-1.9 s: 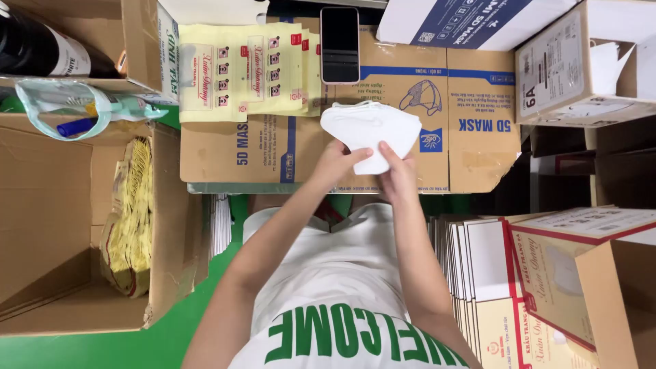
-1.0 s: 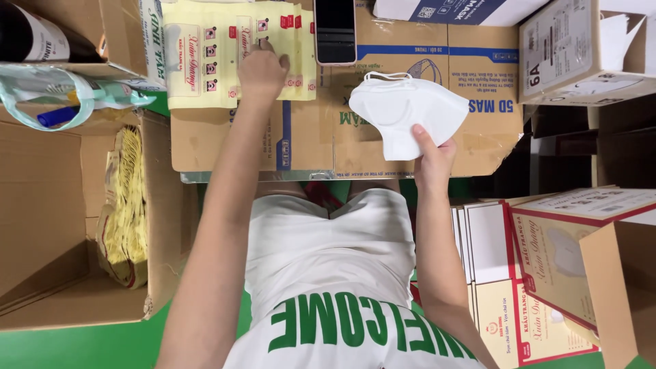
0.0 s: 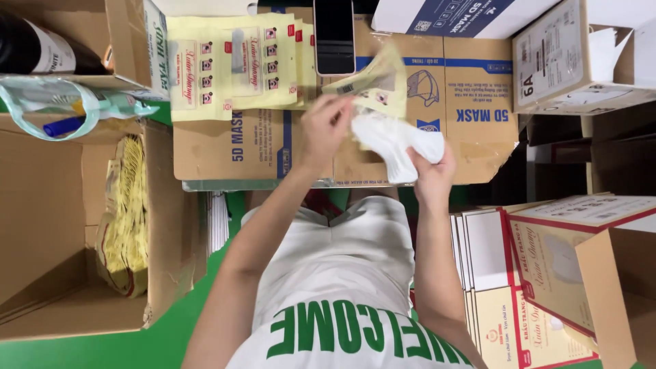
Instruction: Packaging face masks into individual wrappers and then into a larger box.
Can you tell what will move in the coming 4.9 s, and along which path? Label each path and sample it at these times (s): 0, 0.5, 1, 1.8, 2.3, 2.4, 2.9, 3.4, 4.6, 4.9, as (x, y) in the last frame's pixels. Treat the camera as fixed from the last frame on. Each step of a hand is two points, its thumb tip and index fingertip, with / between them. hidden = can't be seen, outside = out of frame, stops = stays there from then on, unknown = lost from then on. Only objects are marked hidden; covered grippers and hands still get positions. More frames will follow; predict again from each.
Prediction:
stack of white face masks: (400, 146) (422, 156) (339, 188) (348, 177) (507, 70) (511, 66) (533, 57) stops
yellow mask wrapper: (374, 90) (345, 150) (342, 175) (347, 169) (514, 61) (517, 55) (540, 49) stops
stack of white face masks: hidden hidden hidden hidden hidden hidden outside outside (369, 118) (389, 117)
left hand: (352, 109)/(353, 100) (376, 162)/(376, 145) (382, 165)/(368, 154) (369, 144)/(369, 136) (254, 87)/(205, 67) (260, 91)/(213, 75) outside outside (362, 150)/(351, 105) (365, 130)/(366, 117)
right hand: (407, 152)/(418, 134) (422, 160)/(435, 135) (373, 191)/(368, 172) (387, 159)/(389, 153) (526, 73)/(544, 48) (530, 67)/(546, 42) (360, 151)/(360, 132) (365, 137)/(365, 124) (366, 148)/(405, 99) (397, 131)/(403, 113)

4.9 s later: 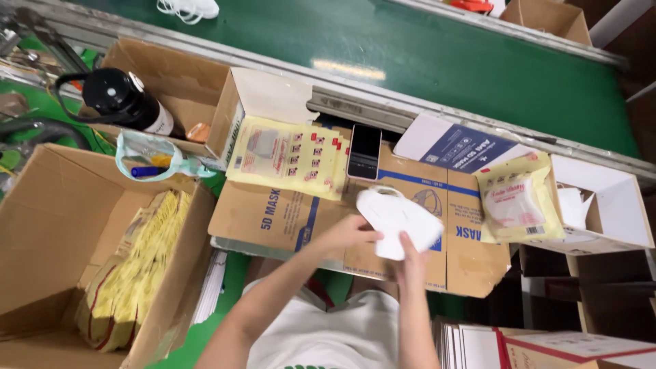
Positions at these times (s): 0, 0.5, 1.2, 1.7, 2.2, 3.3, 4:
stack of white face masks: (400, 223) (415, 231) (392, 233) (404, 232) (423, 239) (359, 248) (359, 246)
yellow mask wrapper: (273, 154) (274, 151) (370, 178) (386, 183) (366, 223) (365, 237) (367, 236)
left hand: (379, 230)/(380, 220) (318, 163)/(310, 162) (368, 218)/(365, 216) (366, 205)/(366, 199) (383, 240)/(383, 226) (378, 229)/(377, 224) (371, 219)/(370, 220)
right hand: (405, 236)/(409, 223) (416, 244)/(424, 236) (389, 236)/(398, 227) (409, 240)/(421, 228) (414, 247)/(431, 220) (391, 248)/(393, 244) (404, 250)/(404, 249)

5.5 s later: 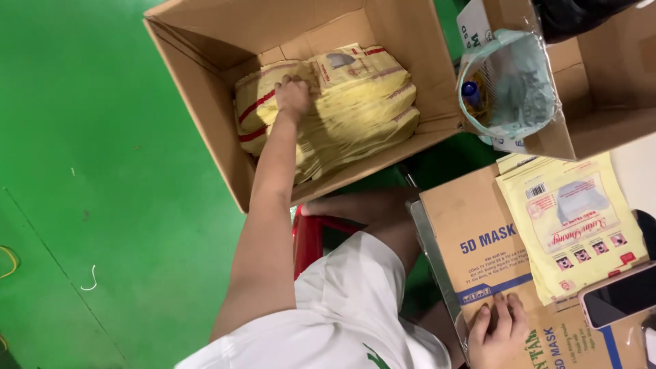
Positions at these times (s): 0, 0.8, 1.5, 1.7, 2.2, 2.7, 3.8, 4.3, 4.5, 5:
bunch of yellow wrappers: (328, 77) (325, 72) (402, 207) (449, 359) outside outside (564, 206) stops
left hand: (316, 95)/(307, 91) (312, 74)/(309, 62) (355, 208)/(371, 177) (442, 334)/(474, 330) outside outside (497, 282)/(501, 281) (514, 177)/(514, 182) (520, 36)/(510, 50) (473, 313)/(497, 305)
right hand: (485, 306)/(499, 295) (490, 319)/(501, 311) (425, 308)/(447, 307) (463, 339)/(480, 343) outside outside outside outside outside (515, 364)/(514, 362)

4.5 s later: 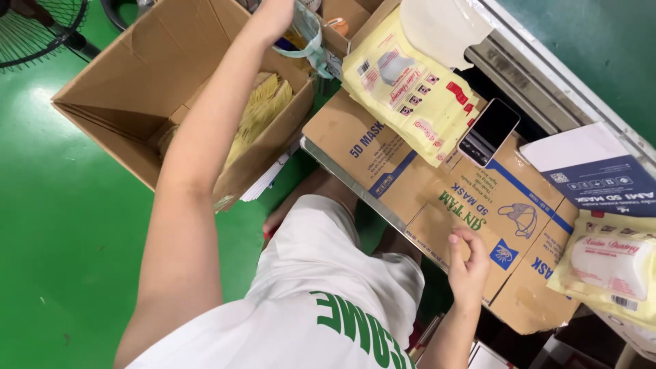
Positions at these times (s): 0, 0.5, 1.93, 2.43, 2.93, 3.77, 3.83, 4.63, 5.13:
stack of white face masks: outside outside outside outside (506, 53) (495, 226) (493, 227) (474, 225) (478, 239)
left hand: outside (395, 196)/(405, 177) (393, 182)/(399, 168) outside unknown
right hand: (453, 237)/(455, 235) (454, 224)/(454, 225) (446, 224)/(450, 226) (439, 227)/(442, 229) (441, 220)/(444, 220) (448, 242)/(496, 234) (446, 241)/(487, 233) (454, 245)/(463, 236) (461, 253)/(474, 249)

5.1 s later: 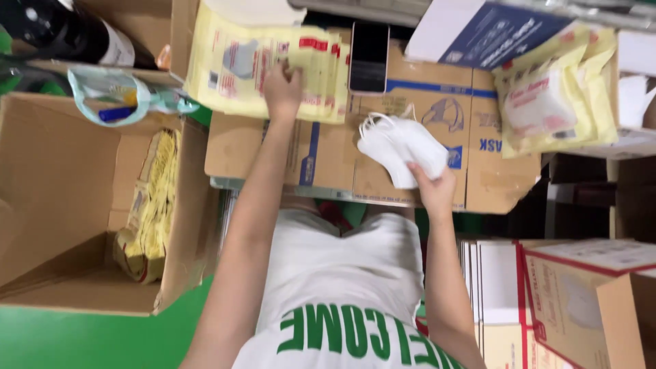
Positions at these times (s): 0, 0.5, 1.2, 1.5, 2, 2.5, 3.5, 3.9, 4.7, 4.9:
stack of white face masks: (404, 149) (417, 150) (408, 158) (419, 155) (410, 171) (346, 201) (355, 192) (372, 191) (517, 108) (517, 108)
yellow mask wrapper: (251, 64) (239, 62) (372, 89) (375, 116) (351, 161) (356, 191) (364, 181) (382, 179) (519, 101) (519, 101)
left hand: (298, 68)/(292, 65) (285, 78)/(285, 80) (373, 138)/(371, 126) (399, 169)/(399, 159) (389, 183)/(381, 169) (381, 185)/(372, 173) (379, 166)/(381, 156) (387, 161)/(387, 153) (377, 163)/(377, 142) (373, 164)/(373, 142)
right hand: (412, 164)/(421, 152) (420, 163)/(426, 153) (417, 168)/(429, 152) (417, 157)/(444, 143) (405, 184)/(426, 144) (397, 197)/(389, 184) (397, 182)/(398, 177) (409, 189)/(420, 163) (448, 135)/(464, 107) (387, 168)/(394, 153)

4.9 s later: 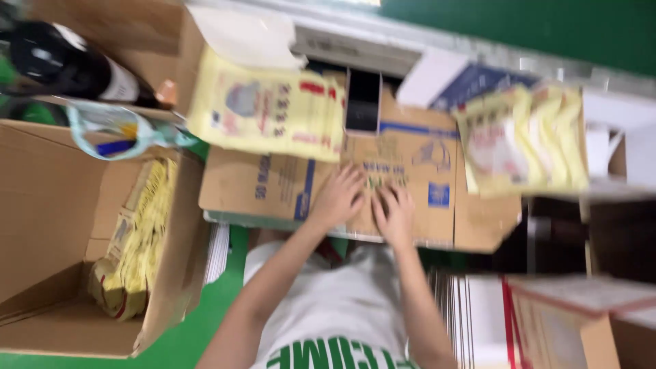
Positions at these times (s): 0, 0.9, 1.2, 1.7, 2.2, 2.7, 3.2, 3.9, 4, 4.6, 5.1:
stack of white face masks: hidden outside outside outside outside outside outside outside outside (377, 179) (375, 177)
left hand: (363, 194)/(363, 173) (354, 198)/(355, 179) (354, 199)/(355, 180) (356, 197)/(356, 178) (359, 202)/(360, 183) (358, 200)/(358, 181) (358, 203)/(358, 184) outside outside (366, 199)/(343, 127) (369, 202)/(364, 153)
right hand: (376, 198)/(383, 184) (373, 199)/(373, 191) (373, 200)/(374, 193) (374, 199)/(374, 192) (377, 206)/(378, 198) (375, 203)/(376, 197) (377, 206)/(377, 199) (372, 194)/(372, 187) (373, 197)/(373, 191) (386, 198)/(405, 175) (359, 208)/(402, 167)

